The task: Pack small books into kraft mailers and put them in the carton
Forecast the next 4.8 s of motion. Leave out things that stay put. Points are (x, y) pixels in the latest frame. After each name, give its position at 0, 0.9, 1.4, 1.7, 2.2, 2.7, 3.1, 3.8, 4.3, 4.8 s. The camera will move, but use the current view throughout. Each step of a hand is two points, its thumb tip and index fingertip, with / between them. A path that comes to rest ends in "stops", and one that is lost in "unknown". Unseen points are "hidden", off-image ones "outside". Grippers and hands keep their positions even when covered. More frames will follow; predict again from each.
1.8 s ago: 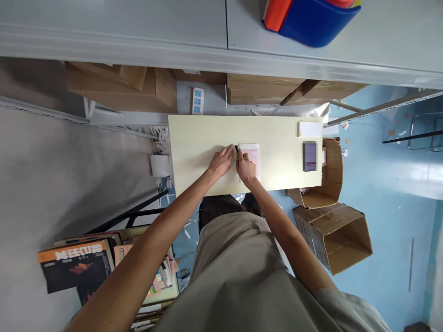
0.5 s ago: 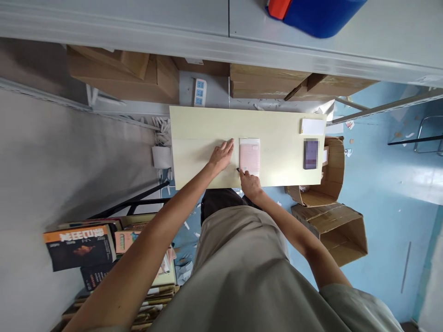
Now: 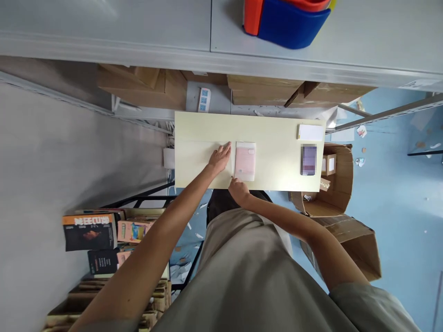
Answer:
yellow and black utility knife: (233, 180) (235, 183) (234, 180) (234, 180) (234, 180) (233, 187) (255, 182) (378, 13) (385, 32) (385, 32)
left hand: (225, 162)/(233, 147) (233, 179)/(234, 147) (234, 179)/(234, 147) (235, 179)/(234, 147) (236, 179)/(234, 147) (235, 180)/(234, 147) (240, 176)/(242, 161) (355, 82)/(366, 87) (240, 164)/(236, 157) (244, 167)/(240, 160)
right hand: (236, 184)/(234, 181) (236, 191)/(235, 179) (234, 190)/(235, 177) (234, 191)/(234, 178) (235, 191)/(234, 177) (235, 197)/(234, 184) (254, 188)/(257, 173) (378, 32)/(376, 10) (299, 125)/(292, 118) (258, 162)/(256, 162)

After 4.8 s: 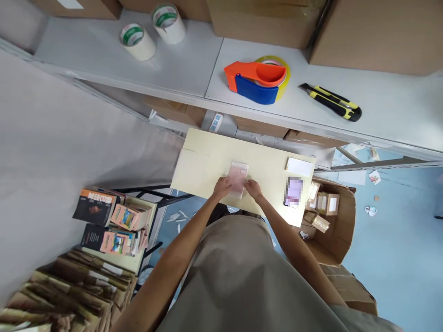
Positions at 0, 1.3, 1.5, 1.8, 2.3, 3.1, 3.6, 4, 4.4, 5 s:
small pink book in translucent wrap: (237, 179) (226, 169) (227, 164) (222, 170) (217, 177) (211, 175) (196, 168) (195, 153) stops
left hand: (232, 186)/(230, 178) (213, 175)/(216, 176) (218, 179)/(224, 173) (221, 189)/(224, 173) (191, 179)/(203, 175) (203, 178)/(209, 169) (176, 168)/(187, 161) (185, 152)/(188, 146) (161, 161)/(170, 163) (114, 241)/(129, 236)
right hand: (245, 184)/(244, 184) (226, 176)/(234, 169) (211, 177)/(220, 171) (221, 173)/(224, 184) (226, 176)/(222, 176) (208, 181)/(210, 173) (193, 170)/(200, 166) (188, 156)/(194, 156) (181, 163)/(190, 164) (137, 225)/(148, 221)

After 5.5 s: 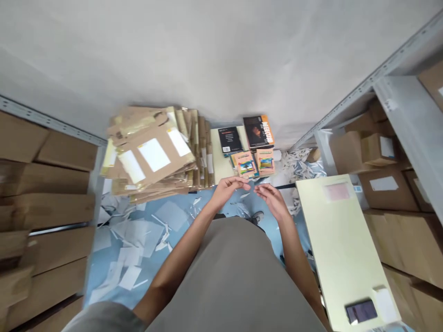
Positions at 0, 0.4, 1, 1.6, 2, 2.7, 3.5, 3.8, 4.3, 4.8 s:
kraft mailer box with white labels: (154, 153) (154, 153) (149, 145) (259, 195) (310, 223) (354, 241) (353, 237) (352, 237) (358, 247) (353, 246)
left hand: (243, 183)/(247, 183) (151, 166)/(163, 170) (70, 147)/(92, 144) (239, 164)/(243, 147) (330, 201)/(320, 193) (364, 217)/(359, 208) (358, 225)/(364, 212) (360, 222)/(361, 210) (377, 240)/(371, 224) (376, 242)/(373, 231)
right hand: (259, 188)/(258, 187) (183, 164)/(189, 166) (192, 147)/(196, 148) (311, 217)/(303, 211) (373, 269)/(356, 257) (386, 277)/(379, 277) (374, 267)/(366, 261) (396, 274)/(383, 265) (405, 287)/(393, 278) (403, 285)/(385, 270)

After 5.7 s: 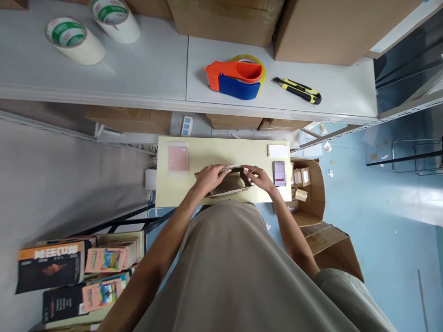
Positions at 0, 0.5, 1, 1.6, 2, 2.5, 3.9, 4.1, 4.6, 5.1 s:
kraft mailer box with white labels: (227, 181) (228, 177) (227, 180) (224, 177) (223, 175) (227, 173) (232, 168) stops
orange and blue tape dispenser: (235, 77) (235, 77) (235, 77) (235, 77) (235, 77) (235, 77) (232, 77) (234, 79) (222, 128) (210, 161)
left hand: (229, 171)/(229, 168) (231, 164)/(231, 165) (233, 180)/(231, 167) (213, 181)/(213, 169) (207, 178)/(200, 166) (207, 177)/(204, 165) (214, 107)/(219, 100) (212, 106)/(219, 107) (205, 157)/(208, 150) (183, 178)/(189, 168)
right hand: (244, 171)/(241, 166) (247, 172)/(241, 170) (244, 178)/(242, 172) (243, 179)/(243, 168) (242, 175)/(243, 169) (244, 171)/(245, 166) (237, 98)/(239, 78) (233, 92)/(237, 73) (211, 140)/(220, 136) (197, 175)/(208, 168)

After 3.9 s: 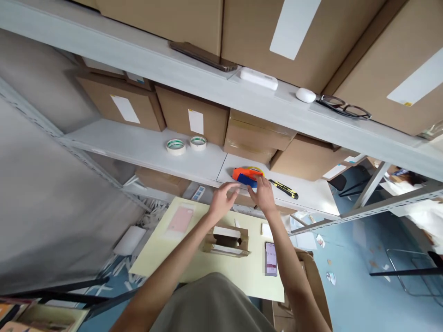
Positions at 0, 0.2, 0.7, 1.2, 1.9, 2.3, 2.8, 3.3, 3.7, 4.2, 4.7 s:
orange and blue tape dispenser: (247, 176) (247, 176) (237, 203) (221, 225) (208, 245) (208, 256) (219, 241) (221, 230) (218, 234) (217, 241) (225, 244)
left hand: (237, 191)/(240, 188) (237, 191)/(239, 191) (222, 219)/(224, 216) (201, 233)/(205, 227) (181, 229)/(187, 232) (189, 241)/(193, 251) (194, 236)/(198, 244) (209, 232)/(212, 238) (208, 240)/(205, 237) (218, 251)/(221, 237) (213, 249)/(219, 241)
right hand: (249, 187)/(251, 178) (246, 183)/(250, 174) (229, 209)/(233, 207) (210, 234)/(217, 230) (201, 258)/(207, 243) (200, 258)/(214, 258) (202, 245)/(223, 248) (206, 232)/(226, 236) (203, 236)/(222, 241) (202, 243)/(222, 246) (210, 247)/(232, 250)

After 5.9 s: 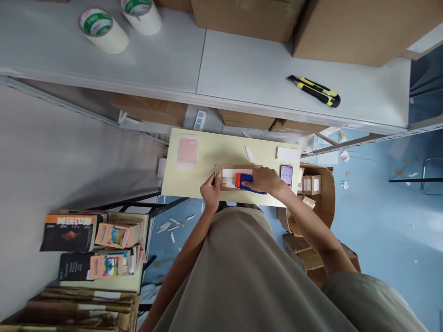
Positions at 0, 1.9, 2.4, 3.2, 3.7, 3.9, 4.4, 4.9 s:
kraft mailer box with white labels: hidden (236, 176) (235, 176) (235, 176) (238, 174) (241, 164) (240, 146) (236, 166)
orange and blue tape dispenser: (250, 183) hidden (272, 132) (263, 73) stops

